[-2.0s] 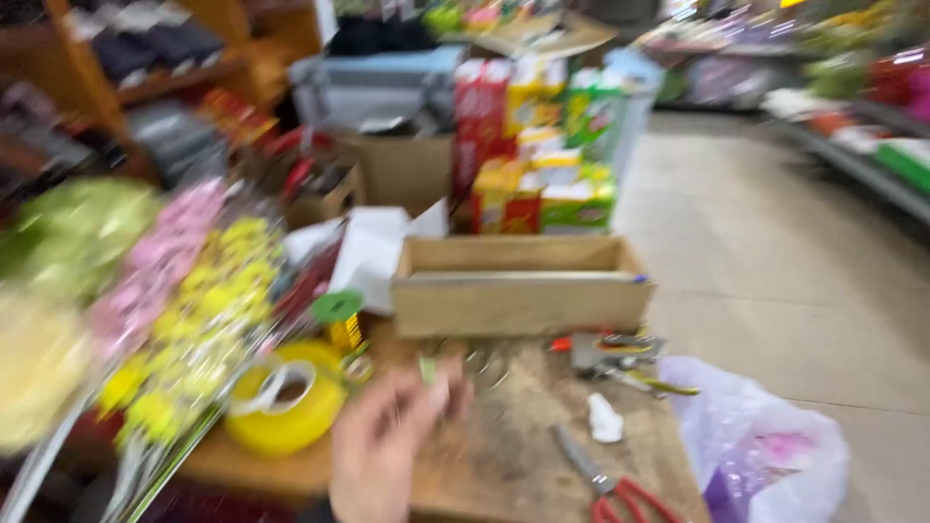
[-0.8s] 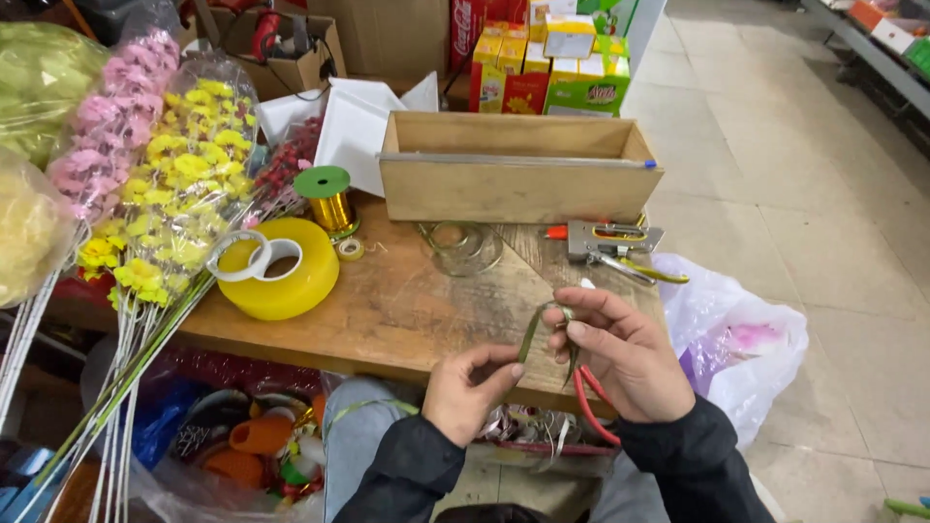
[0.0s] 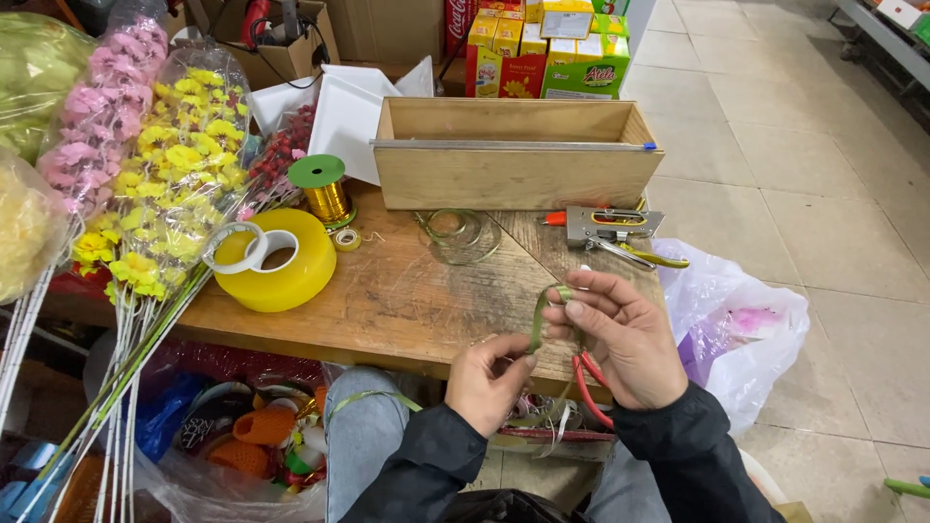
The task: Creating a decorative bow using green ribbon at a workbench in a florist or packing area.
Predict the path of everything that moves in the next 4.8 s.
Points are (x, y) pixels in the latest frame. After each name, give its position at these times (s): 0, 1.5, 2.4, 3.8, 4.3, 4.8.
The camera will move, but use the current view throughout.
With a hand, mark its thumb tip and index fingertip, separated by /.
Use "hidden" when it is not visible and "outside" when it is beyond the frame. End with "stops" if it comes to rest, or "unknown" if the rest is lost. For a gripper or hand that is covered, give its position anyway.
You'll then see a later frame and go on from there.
green satin ribbon: (543, 308) (549, 334) (533, 342) (529, 362) (527, 364) (624, 330)
left hand: (533, 359)/(534, 343) (538, 363)/(537, 356) (528, 361)/(523, 357) (528, 373)/(529, 347) (527, 376)/(532, 347) (454, 423)/(461, 390)
right hand: (572, 310)/(570, 283) (545, 334)/(552, 350) (536, 349)/(538, 355) (536, 359)/(525, 360) (529, 361)/(533, 373) (680, 295)/(679, 292)

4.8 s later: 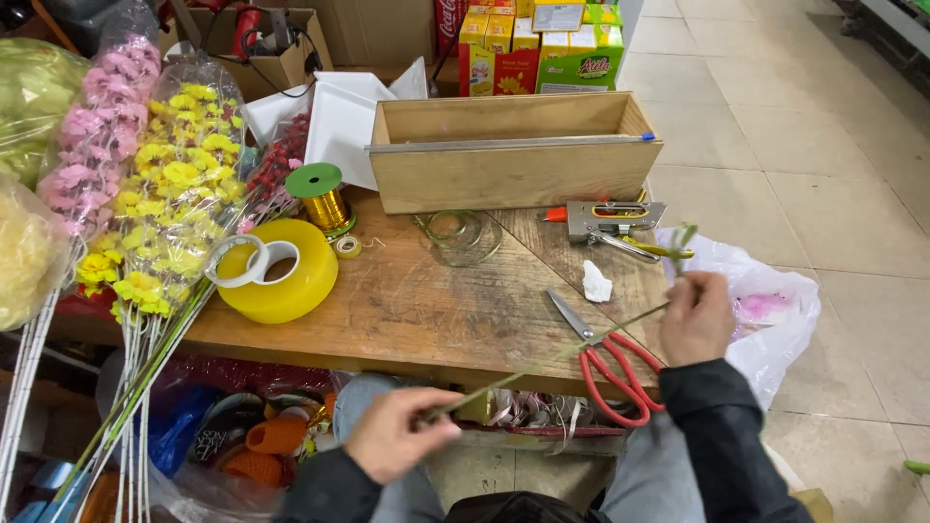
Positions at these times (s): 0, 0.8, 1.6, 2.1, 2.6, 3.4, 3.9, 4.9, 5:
green satin ribbon: (625, 324) (492, 395) (526, 372) (545, 361) (526, 336) (531, 370) (516, 381) stops
left hand: (458, 426)/(464, 392) (477, 359)/(483, 385) (464, 379)/(456, 372) (456, 345)/(456, 327) (446, 329)/(442, 323) (480, 378)/(470, 324) (501, 403)/(493, 342) stops
right hand: (681, 286)/(680, 282) (484, 420)/(492, 420) (546, 359)/(543, 359) (550, 355)/(551, 356) (531, 358)/(535, 361) (533, 367)/(530, 371) (517, 380)/(504, 380) (506, 374)/(513, 375) (504, 376)/(496, 350)

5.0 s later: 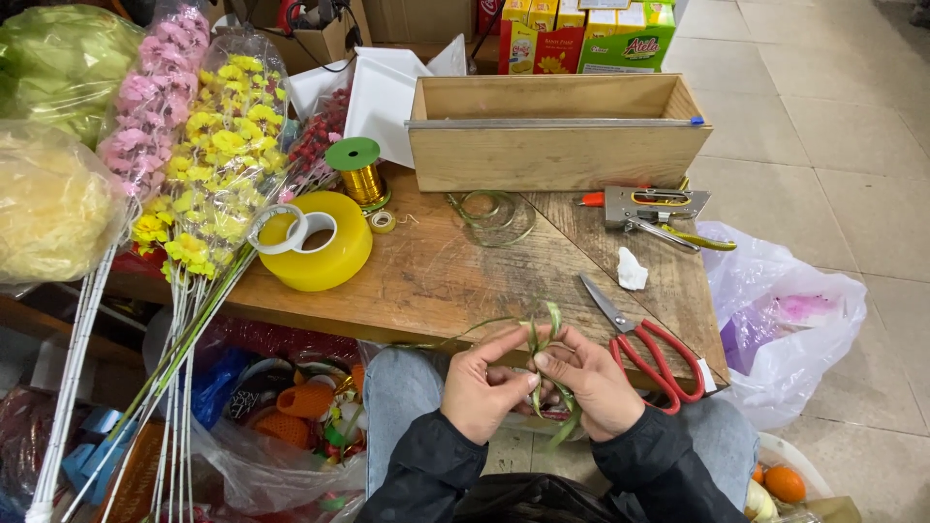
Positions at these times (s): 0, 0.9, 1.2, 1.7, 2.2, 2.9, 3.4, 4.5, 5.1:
green satin ribbon: (543, 363) (635, 337) (657, 328) (662, 329) (670, 326) (560, 340) (557, 339) (603, 323) (663, 333)
left hand: (536, 378)/(529, 330) (515, 352)/(530, 339) (515, 338)/(517, 316) (589, 322)/(608, 308) (577, 314)/(599, 302) (544, 363)/(550, 316) (543, 358)/(550, 317) (480, 370)/(485, 356) (483, 293)/(487, 284)
right hand: (537, 357)/(529, 331) (699, 340)/(675, 329) (704, 327)/(691, 317) (736, 316)/(704, 306) (663, 321)/(650, 306) (554, 343)/(544, 345) (552, 342)/(542, 334) (596, 329)/(595, 324) (654, 333)/(670, 324)

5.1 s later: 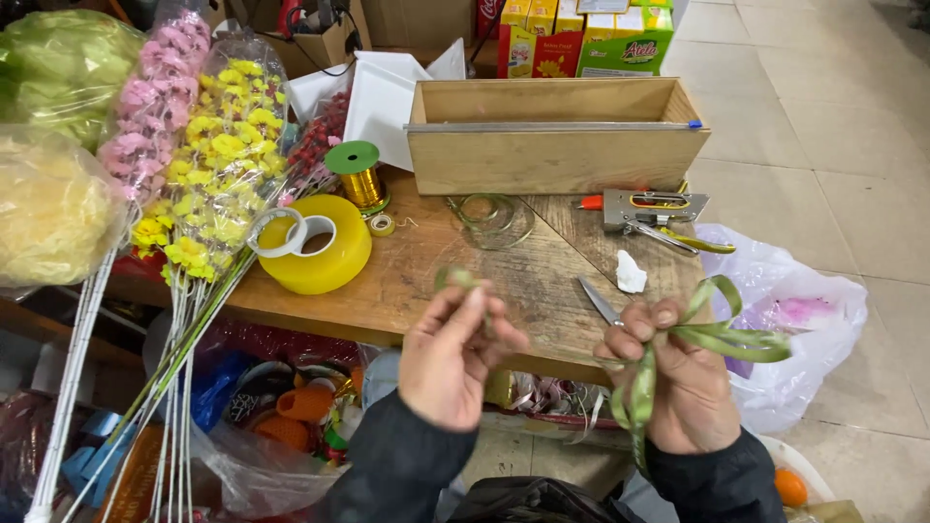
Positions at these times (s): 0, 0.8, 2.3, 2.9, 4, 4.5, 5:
green satin ribbon: (661, 338) (659, 317) (556, 353) (556, 353) (636, 364) (665, 356) (589, 360)
left hand: (482, 298)/(486, 290) (531, 236)/(527, 221) (545, 370)/(538, 336) (544, 370)/(542, 331) (580, 360)/(599, 336) (569, 378)/(582, 355) (537, 378)/(547, 328)
right hand: (652, 339)/(667, 330) (639, 323)/(654, 302) (546, 353)/(534, 343) (549, 353)/(540, 343) (671, 334)/(648, 330) (709, 345)/(671, 339) (576, 361)/(571, 348)

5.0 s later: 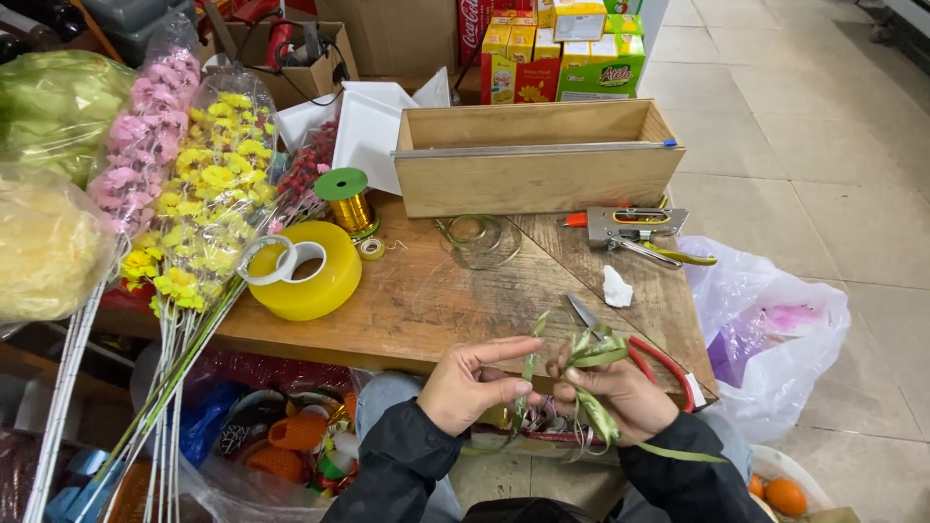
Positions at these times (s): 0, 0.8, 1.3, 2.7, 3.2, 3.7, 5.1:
green satin ribbon: (578, 372) (549, 369) (551, 368) (578, 343) (575, 354) (583, 376) (530, 390)
left hand: (528, 392)/(536, 341) (537, 382)/(537, 327) (541, 382)/(540, 332) (535, 423)/(549, 416) (481, 393)/(488, 385) (460, 328)/(474, 317) (512, 406)/(511, 362)
right hand: (566, 374)/(560, 361) (543, 373)/(534, 366) (543, 371)/(530, 368) (572, 345)/(573, 331) (574, 352)/(575, 342) (569, 368)/(580, 357) (521, 392)/(514, 382)

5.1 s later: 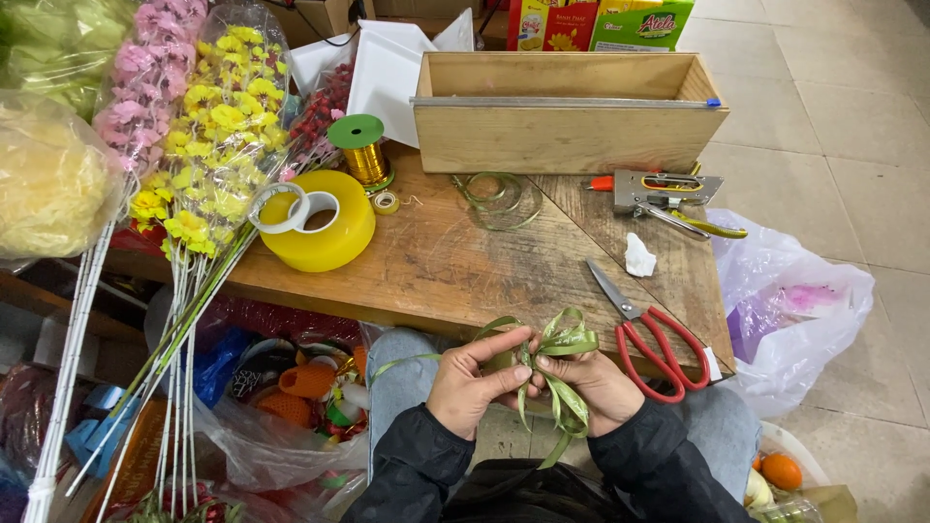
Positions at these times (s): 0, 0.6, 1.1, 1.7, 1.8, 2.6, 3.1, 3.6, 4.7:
green satin ribbon: (548, 359) (547, 357) (547, 359) (676, 353) (692, 338) (568, 349) (563, 348) (565, 353) (575, 342)
left hand: (529, 374)/(529, 330) (532, 373)/(531, 330) (526, 376)/(530, 332) (546, 379)/(567, 356) (556, 362)/(578, 334) (536, 366)/(544, 314) (545, 367)/(549, 314) (539, 368)/(557, 320) (467, 381)/(484, 368)
right hand: (537, 360)/(530, 350) (535, 357)/(528, 352) (534, 360)/(526, 348) (690, 351)/(684, 332) (730, 335)/(700, 317) (558, 349)/(553, 338) (551, 346)/(543, 330) (548, 353)/(543, 331) (573, 341)/(570, 332)

